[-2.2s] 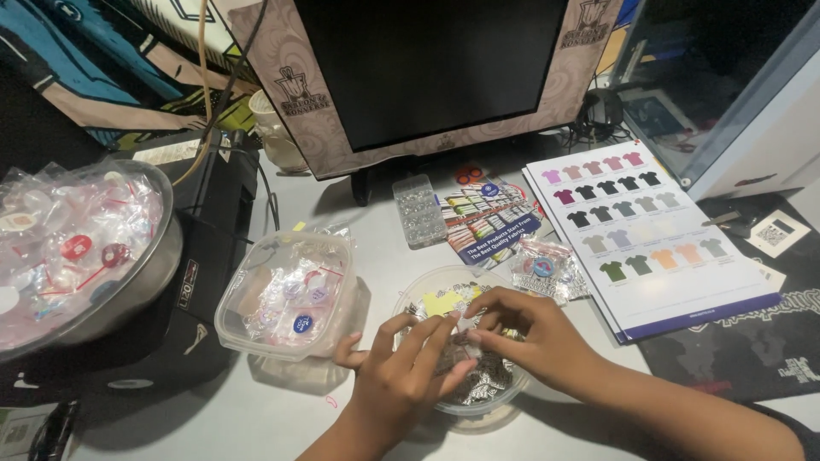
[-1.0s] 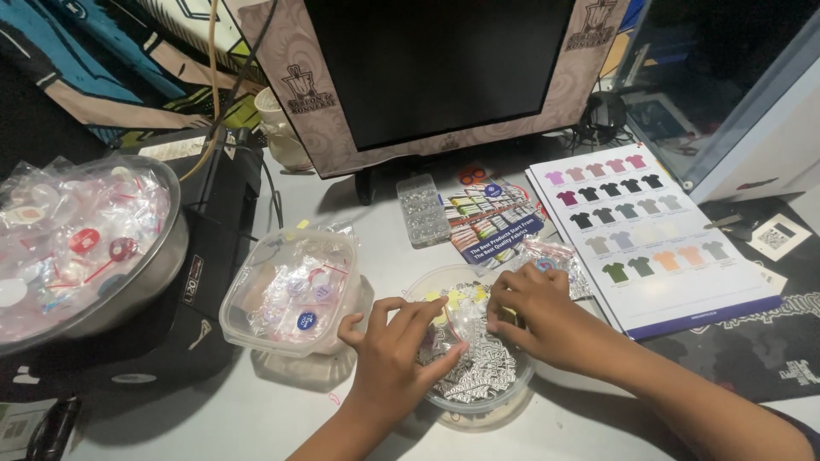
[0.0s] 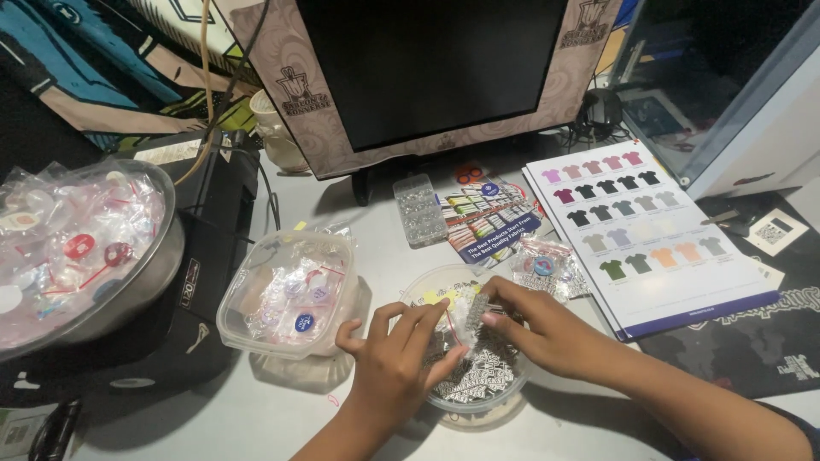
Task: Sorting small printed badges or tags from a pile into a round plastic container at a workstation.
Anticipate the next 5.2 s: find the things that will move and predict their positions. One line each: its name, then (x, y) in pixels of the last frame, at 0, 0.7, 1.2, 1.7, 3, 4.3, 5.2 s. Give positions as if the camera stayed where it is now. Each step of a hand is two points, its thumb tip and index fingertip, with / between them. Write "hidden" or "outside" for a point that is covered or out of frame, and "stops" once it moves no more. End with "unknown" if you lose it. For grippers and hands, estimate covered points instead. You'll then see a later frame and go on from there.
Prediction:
small clear zip bag with purple badge: (447, 332) (462, 342) (459, 348) (458, 346) (456, 338) (459, 331) (447, 327)
black-and-white printed sticker: (477, 311) (473, 333) hidden hidden hidden hidden hidden
left hand: (464, 340)/(444, 306) (475, 352)/(464, 319) (478, 355)/(460, 319) (477, 350)/(456, 316) (445, 332)/(443, 329) (449, 336)/(443, 316) (454, 339)/(439, 304)
right hand: (482, 318)/(485, 322) (474, 333)/(467, 325) (467, 340)/(472, 336) (466, 342)/(453, 341) (475, 322)/(470, 330) (478, 328)/(476, 330) (471, 353)/(480, 326)

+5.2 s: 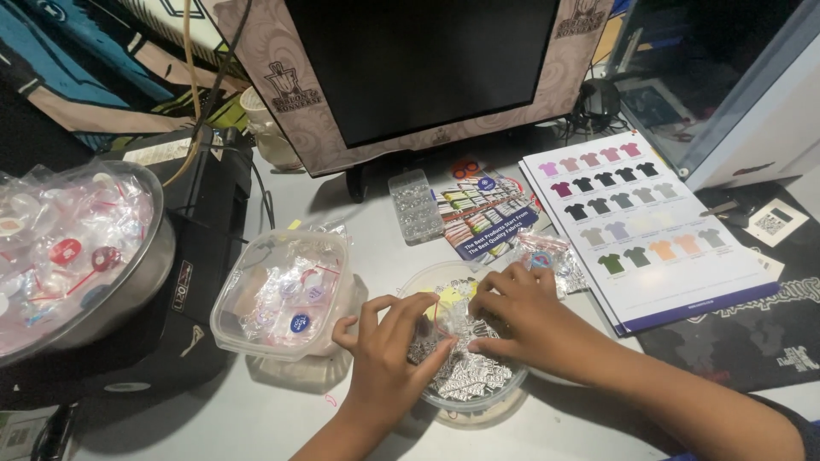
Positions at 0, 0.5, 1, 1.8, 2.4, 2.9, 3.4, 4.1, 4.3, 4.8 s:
small clear zip bag with purple badge: (443, 327) (449, 317) (449, 324) (462, 341) (466, 342) (463, 348) (472, 347) (455, 339) (446, 331) (457, 334)
black-and-white printed sticker: (479, 328) (477, 304) (466, 315) (472, 340) hidden hidden hidden hidden hidden hidden
left hand: (450, 339)/(435, 303) (452, 339)/(435, 302) (455, 342)/(439, 306) (463, 346)/(457, 325) (470, 352)/(462, 326) (469, 350)/(461, 325) (478, 358)/(471, 331) (482, 362)/(451, 314) (456, 341)/(427, 283) (441, 340)/(442, 322)
right hand: (469, 352)/(477, 324) (485, 311)/(466, 284) (471, 319)/(474, 320) (479, 344)/(491, 344) (470, 338)/(466, 333) (467, 340)/(478, 340) (472, 351)/(482, 343) (468, 334)/(473, 333) (468, 327)/(469, 324) (474, 324)/(479, 323)

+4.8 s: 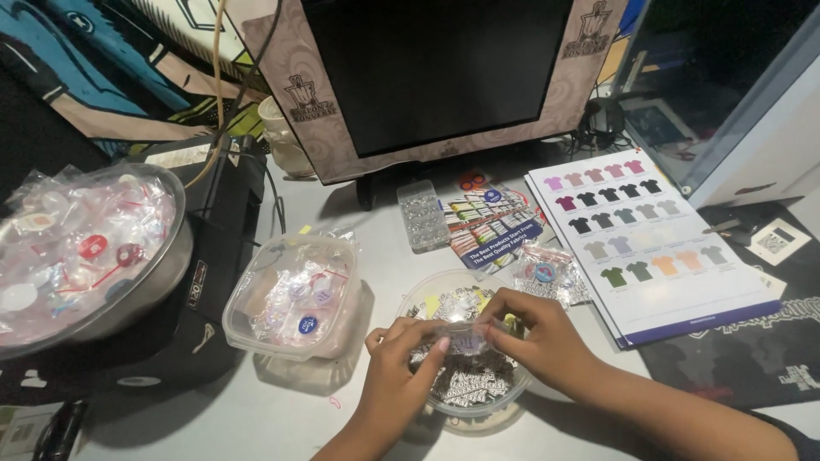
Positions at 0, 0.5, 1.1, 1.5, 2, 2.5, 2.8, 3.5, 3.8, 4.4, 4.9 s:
small clear zip bag with purple badge: (461, 339) (464, 344) (471, 346) (472, 344) (469, 344) (468, 343) (473, 347) (464, 351) (467, 351) (464, 323) (539, 279)
left hand: (446, 344)/(447, 328) (450, 352)/(451, 333) (456, 359)/(455, 341) (453, 359)/(459, 337) (453, 358)/(459, 327) (452, 358)/(457, 329) (454, 362)/(456, 330) (449, 360)/(444, 361) (454, 360)/(453, 351) (447, 349)/(438, 322) (445, 364)/(439, 341)
right hand: (478, 330)/(483, 329) (481, 336)/(487, 336) (479, 337)/(477, 335) (481, 340)/(473, 331) (479, 338)/(476, 331) (473, 340)/(473, 340) (470, 347)/(474, 340) (481, 344)/(477, 348) (479, 348)/(486, 347) (491, 309)/(486, 308) (544, 251)/(546, 225)

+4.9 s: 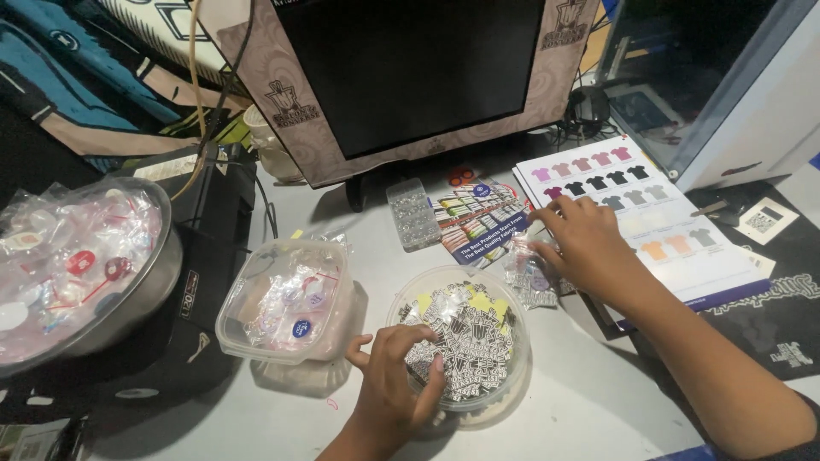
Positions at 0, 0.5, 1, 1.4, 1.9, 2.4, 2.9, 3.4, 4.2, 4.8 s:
small clear zip bag with purple badge: (314, 295) (314, 295) (310, 293) (292, 276) (462, 342) (459, 360) (458, 366) (453, 364) (446, 363) (446, 363)
left hand: (437, 361)/(429, 339) (287, 362)/(263, 371) (320, 309)/(298, 293) (297, 287)/(283, 261) (458, 357)/(450, 325) (485, 407)/(451, 327) (476, 376)/(456, 344) (477, 386)/(456, 337) (464, 373)/(450, 336) (462, 375)/(448, 340)
right hand: (533, 244)/(535, 217) (496, 300)/(492, 274) (508, 282)/(503, 270) (509, 277)/(505, 269) (490, 333)/(484, 327) (479, 345)/(479, 339) (472, 354)/(473, 351) (472, 345)/(471, 342) (459, 379)/(465, 355) (459, 375)/(466, 351)

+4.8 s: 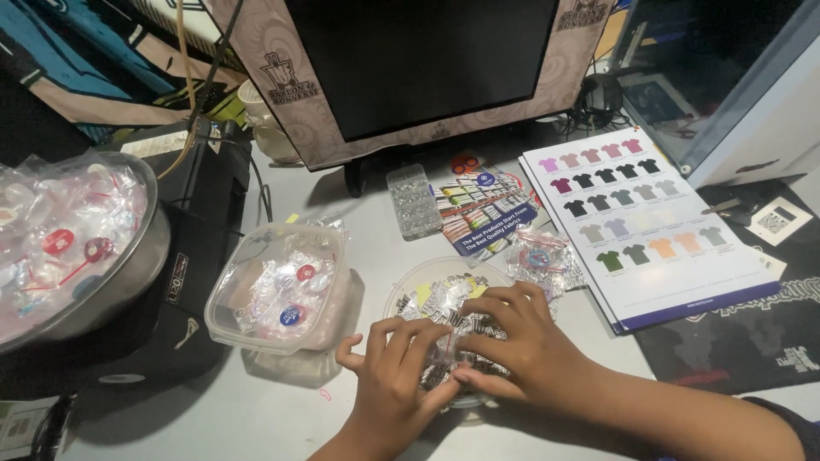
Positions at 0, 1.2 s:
right hand: (457, 369)/(465, 345) (489, 308)/(494, 305)

